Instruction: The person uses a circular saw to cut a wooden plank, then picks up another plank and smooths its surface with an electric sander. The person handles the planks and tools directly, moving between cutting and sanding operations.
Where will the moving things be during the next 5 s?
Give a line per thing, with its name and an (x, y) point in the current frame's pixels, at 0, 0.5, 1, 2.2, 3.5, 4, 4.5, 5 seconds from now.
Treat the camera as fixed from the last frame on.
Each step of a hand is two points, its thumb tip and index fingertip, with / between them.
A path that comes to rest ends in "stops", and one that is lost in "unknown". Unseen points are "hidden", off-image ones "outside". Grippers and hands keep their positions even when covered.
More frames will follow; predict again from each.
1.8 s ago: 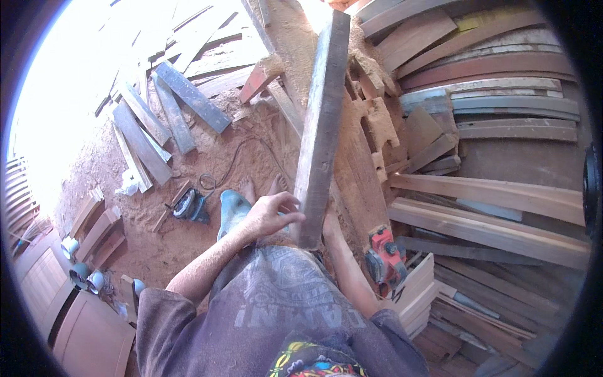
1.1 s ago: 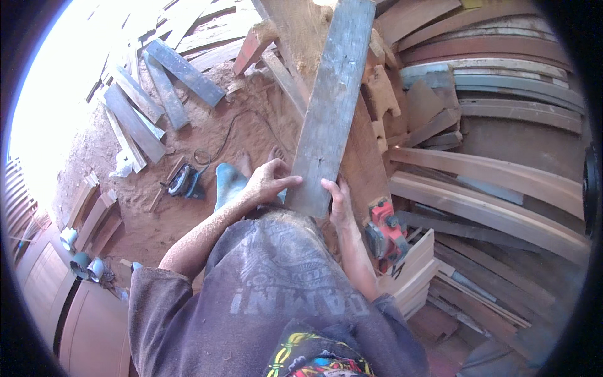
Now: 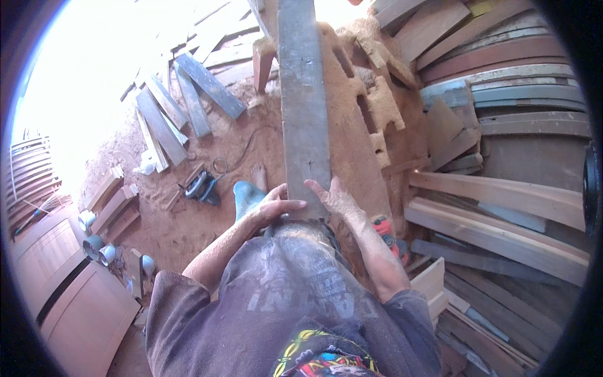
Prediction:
thick weathered wooden plank: (304, 104) (356, 47) (362, 40) (327, 107) (358, 51) (349, 57) (335, 69) (339, 80)
left hand: (304, 204)/(303, 189) (328, 172)/(330, 95) (336, 155)/(332, 84) (286, 145)/(276, 140) (343, 144)/(299, 45) (328, 145)/(302, 60) (294, 156)/(286, 83) (282, 153)/(293, 95)
right hand: (305, 182)/(326, 165) (399, 129)/(388, 59) (400, 106)/(383, 56) (318, 171)/(311, 165) (390, 117)/(392, 65) (375, 127)/(381, 69) (352, 141)/(376, 70) (354, 154)/(373, 89)

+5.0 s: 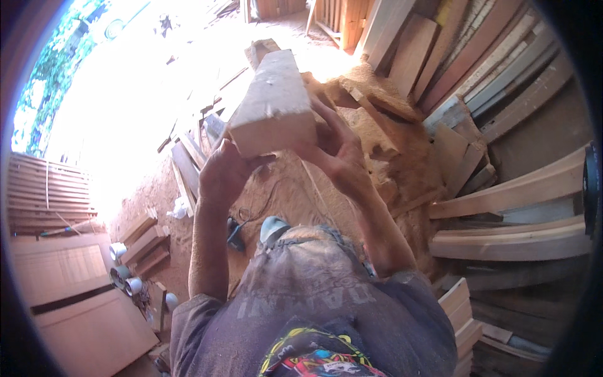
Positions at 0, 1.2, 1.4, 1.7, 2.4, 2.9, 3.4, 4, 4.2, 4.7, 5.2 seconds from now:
thick weathered wooden plank: (275, 97) (299, 138) (298, 137) (286, 135) (277, 137) (287, 149) (291, 128) (286, 84) (292, 90) (312, 147) (309, 138)
left hand: (239, 143)/(255, 115) (296, 207)/(299, 206) (292, 207)/(298, 208) (277, 199)/(292, 211) (269, 177)/(279, 184) (298, 193)/(292, 190) (272, 162)/(287, 147) (248, 119)/(271, 89) (246, 117)/(269, 99) (322, 187)/(301, 170) (340, 231)/(346, 199)
right hand: (297, 146)/(309, 100) (305, 211)/(323, 194) (302, 211)/(317, 196) (279, 216)/(303, 197) (298, 199)/(302, 197) (323, 213)/(326, 202) (318, 205)/(330, 165) (310, 127)/(319, 97) (314, 138)/(324, 109) (353, 216)/(363, 207) (390, 259)/(405, 252)

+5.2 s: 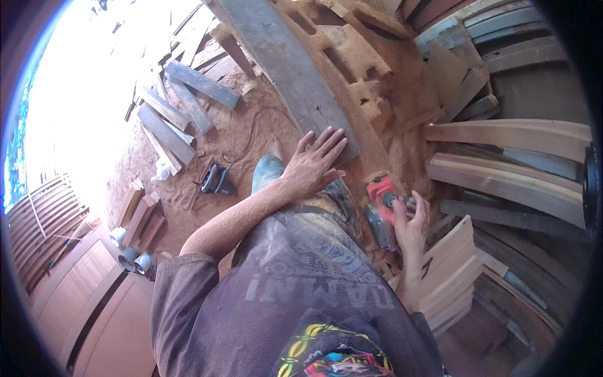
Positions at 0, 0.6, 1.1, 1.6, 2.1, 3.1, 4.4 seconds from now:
thick weathered wooden plank: (285, 68) (293, 73) (290, 68) (283, 53) (286, 62) (291, 64) (283, 65)
red electric hand planer: (388, 209) (387, 206) (362, 162) (331, 99) (292, 39) outside (301, 47)
left hand: (338, 172)/(340, 135) (294, 85)/(273, 52) (273, 63)/(257, 38) (265, 40)/(251, 20) (256, 38)/(235, 27) (255, 42)/(238, 31) (250, 40)/(236, 28)
right hand: (396, 201)/(411, 191) (405, 217)/(388, 224) (379, 179)/(378, 196) (354, 124)/(356, 147) (317, 52)/(323, 75) outside (326, 62)/(328, 89)

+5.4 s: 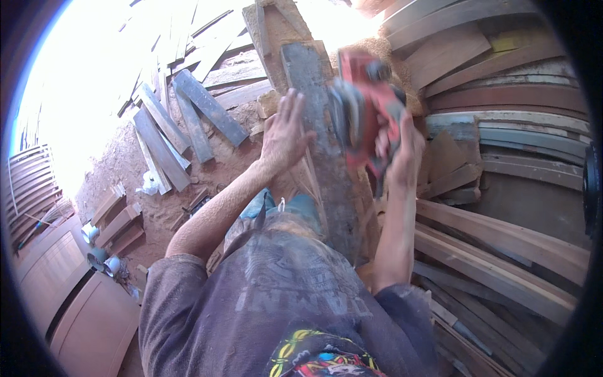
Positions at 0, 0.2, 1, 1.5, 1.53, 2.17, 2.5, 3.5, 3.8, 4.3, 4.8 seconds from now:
red electric hand planer: (365, 111) (394, 212) (366, 273) (358, 242) (356, 239) (317, 140) (281, 54) (360, 244) (347, 204) (289, 77) (340, 157)
left hand: (312, 134)/(299, 93) (327, 208)/(362, 194) (318, 190)/(354, 161) (245, 259)/(235, 253) (249, 259)/(241, 253) (256, 222)/(255, 221) (251, 232)/(252, 232) (249, 211)/(250, 208) (242, 210)/(243, 207) (227, 203)/(228, 201) (254, 145)/(251, 135)
right hand: (410, 113)/(382, 113) (428, 225)/(405, 218) (372, 288)/(369, 290) (368, 248)/(365, 259) (367, 244)/(364, 255) (327, 126)/(326, 147) (279, 18)/(281, 37) (372, 256)/(367, 261) (360, 206)/(359, 223) (288, 42)/(291, 65) (371, 154)/(351, 165)

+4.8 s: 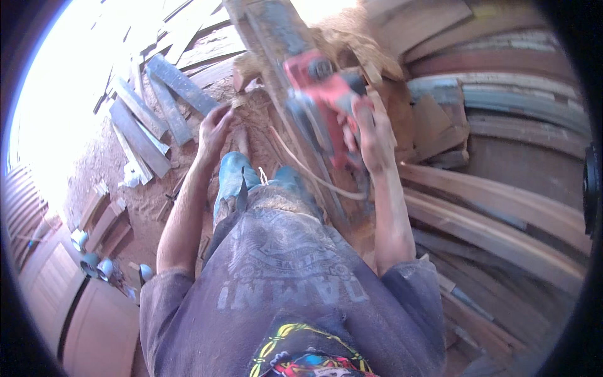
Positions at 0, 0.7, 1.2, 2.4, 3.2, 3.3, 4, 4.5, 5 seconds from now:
thick weathered wooden plank: (307, 98) (312, 112) (302, 99) (319, 114) (320, 112) (320, 112) (320, 112) (320, 112) (314, 109)
red electric hand planer: (325, 108) (371, 199) (336, 95) (377, 223) (359, 225) (356, 229) (325, 140) (350, 198) (283, 63)
left hand: (232, 112)/(228, 104) (280, 79)/(268, 58) (285, 97)/(265, 73) (276, 78)/(263, 58) (192, 195)/(187, 187) (207, 222)/(202, 220) (206, 167)/(207, 161) (242, 140)/(240, 135) (282, 117)/(274, 107)
right hand: (358, 102)/(337, 117) (386, 206)/(381, 223) (353, 87)/(353, 111) (393, 237)/(386, 246) (370, 234)/(363, 237) (370, 241)/(367, 248) (336, 127)/(330, 143) (362, 210)/(358, 220) (293, 39)/(285, 55)

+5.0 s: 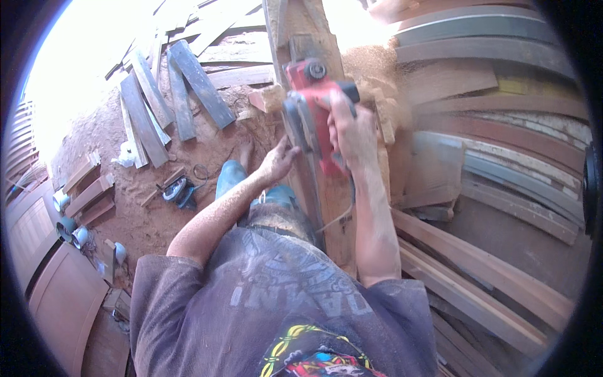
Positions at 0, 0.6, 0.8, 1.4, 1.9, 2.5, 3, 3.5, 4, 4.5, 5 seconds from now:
thick weathered wooden plank: (330, 158) (330, 135) (328, 124) (333, 152) (334, 165) (333, 172) (335, 160) (335, 147) (330, 124) (334, 142) (329, 142)
red electric hand planer: (318, 113) (339, 188) (333, 164) (334, 188) (337, 256) (356, 254) (357, 229) (343, 83) (354, 178) (337, 49) (356, 190)
left hand: (294, 149)/(290, 135) (298, 152)/(290, 136) (299, 155)/(288, 137) (294, 133)/(295, 124) (292, 126)/(289, 120) (289, 122)/(286, 120) (287, 100)/(281, 103) (291, 119)/(281, 125) (291, 119)/(280, 124) (295, 120)/(282, 126) (292, 101)/(284, 108)
right hand: (336, 94)/(322, 104) (355, 196)/(347, 214) (350, 173)/(343, 191) (348, 186)/(338, 191) (346, 268)/(340, 275) (367, 262)/(358, 264) (369, 235)/(361, 249) (358, 56)/(348, 76) (369, 185)/(358, 200) (352, 24)/(335, 37) (375, 185)/(362, 197)

